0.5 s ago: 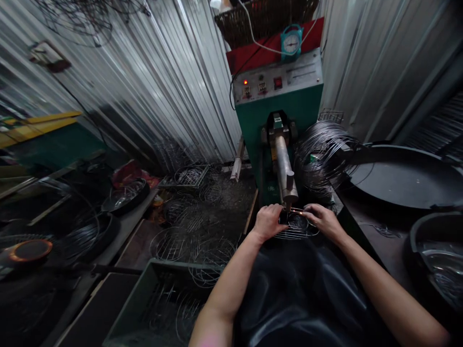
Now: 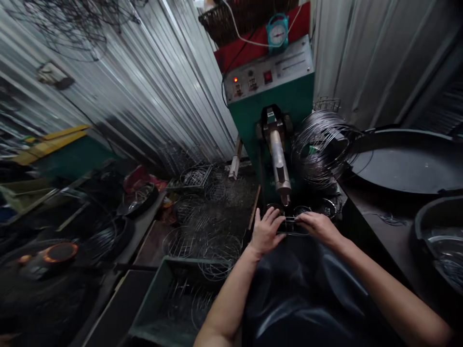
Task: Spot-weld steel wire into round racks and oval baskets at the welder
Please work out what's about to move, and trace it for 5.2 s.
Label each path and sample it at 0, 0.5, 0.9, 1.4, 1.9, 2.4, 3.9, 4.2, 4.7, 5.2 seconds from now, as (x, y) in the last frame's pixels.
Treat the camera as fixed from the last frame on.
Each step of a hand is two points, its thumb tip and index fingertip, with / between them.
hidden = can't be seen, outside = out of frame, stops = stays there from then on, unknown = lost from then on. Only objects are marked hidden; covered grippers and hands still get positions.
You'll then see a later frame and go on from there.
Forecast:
oval wire basket: (293, 225) (290, 219) (290, 217) (293, 222) (301, 237) (294, 248) (287, 224) (295, 216) (298, 216) (294, 219)
left hand: (285, 237)/(282, 217) (281, 223)/(280, 211) (281, 219)/(281, 207) (275, 226)/(271, 211) (283, 240)/(282, 226) (272, 251)/(270, 236) (274, 231)/(273, 218) (278, 222)/(278, 211) (282, 220)/(282, 208) (278, 222)/(277, 209)
right hand: (299, 222)/(295, 223) (294, 212)/(294, 215) (295, 207)/(294, 209) (311, 219)/(310, 219) (304, 224)/(299, 225) (305, 238)/(302, 236) (308, 224)/(307, 224) (312, 217)/(311, 216) stops

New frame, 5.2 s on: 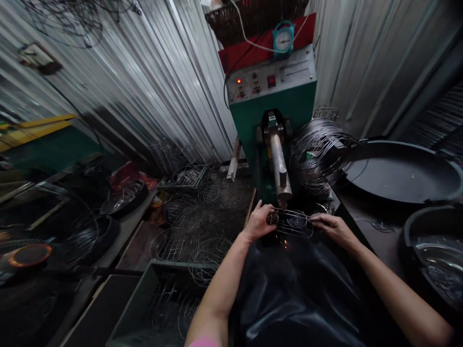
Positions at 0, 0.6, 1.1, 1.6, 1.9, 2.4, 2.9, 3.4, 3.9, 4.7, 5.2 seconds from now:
oval wire basket: (293, 223) (281, 219) (289, 220) (294, 224) (288, 222) (287, 221) (289, 218) (289, 219) (288, 223) (291, 225) (290, 220)
left hand: (276, 225)/(276, 212) (265, 223)/(259, 209) (309, 240)/(306, 225) (301, 234)/(301, 234) (290, 229)/(291, 228) (283, 221)/(284, 221) (308, 237)/(306, 227) (305, 236)/(304, 232) (288, 235)/(285, 216) (287, 234)/(283, 217) (284, 224)/(281, 207)
right hand: (312, 222)/(310, 221) (291, 210)/(289, 212) (314, 221)/(308, 215) (313, 227)/(308, 227) (303, 222)/(299, 222) (301, 214)/(297, 213) (315, 226)/(313, 222) (316, 227)/(311, 220) (305, 221)/(293, 217) (301, 221)/(293, 216) (296, 212)/(292, 208)

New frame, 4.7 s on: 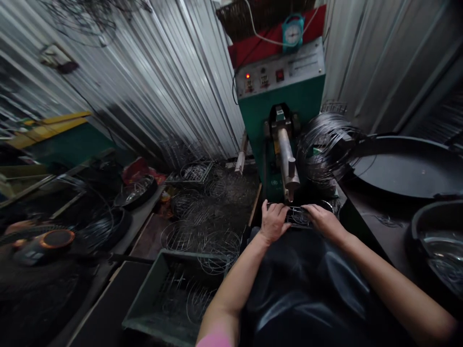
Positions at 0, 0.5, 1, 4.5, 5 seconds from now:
left hand: (292, 225)/(289, 208) (290, 215)/(287, 199) (286, 211)/(288, 198) unknown
right hand: (306, 212)/(299, 208) (302, 204)/(297, 201) (303, 206)/(296, 201) unknown

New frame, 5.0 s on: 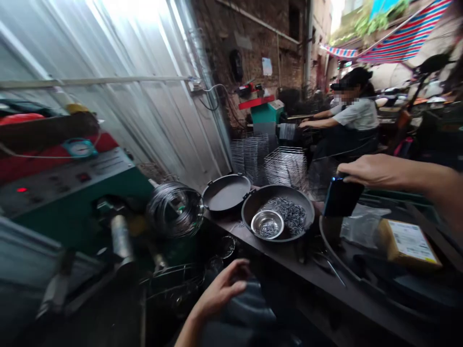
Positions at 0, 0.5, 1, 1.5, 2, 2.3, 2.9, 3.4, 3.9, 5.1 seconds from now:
smartphone: (342, 198) (238, 274) (218, 295) (213, 319) (177, 338) (173, 343) outside outside outside outside
left hand: (245, 283)/(249, 262) (218, 269)/(251, 258) (196, 297)/(230, 275) (188, 318)/(227, 294) outside/(187, 309) outside/(181, 315) outside/(182, 319) outside/(179, 326) outside/(182, 323) outside/(179, 323)
right hand: (343, 178)/(348, 179) (228, 246)/(228, 247) (205, 266)/(207, 266) (197, 285)/(199, 283) (218, 273)/(215, 274) (222, 282)/(221, 279) stops

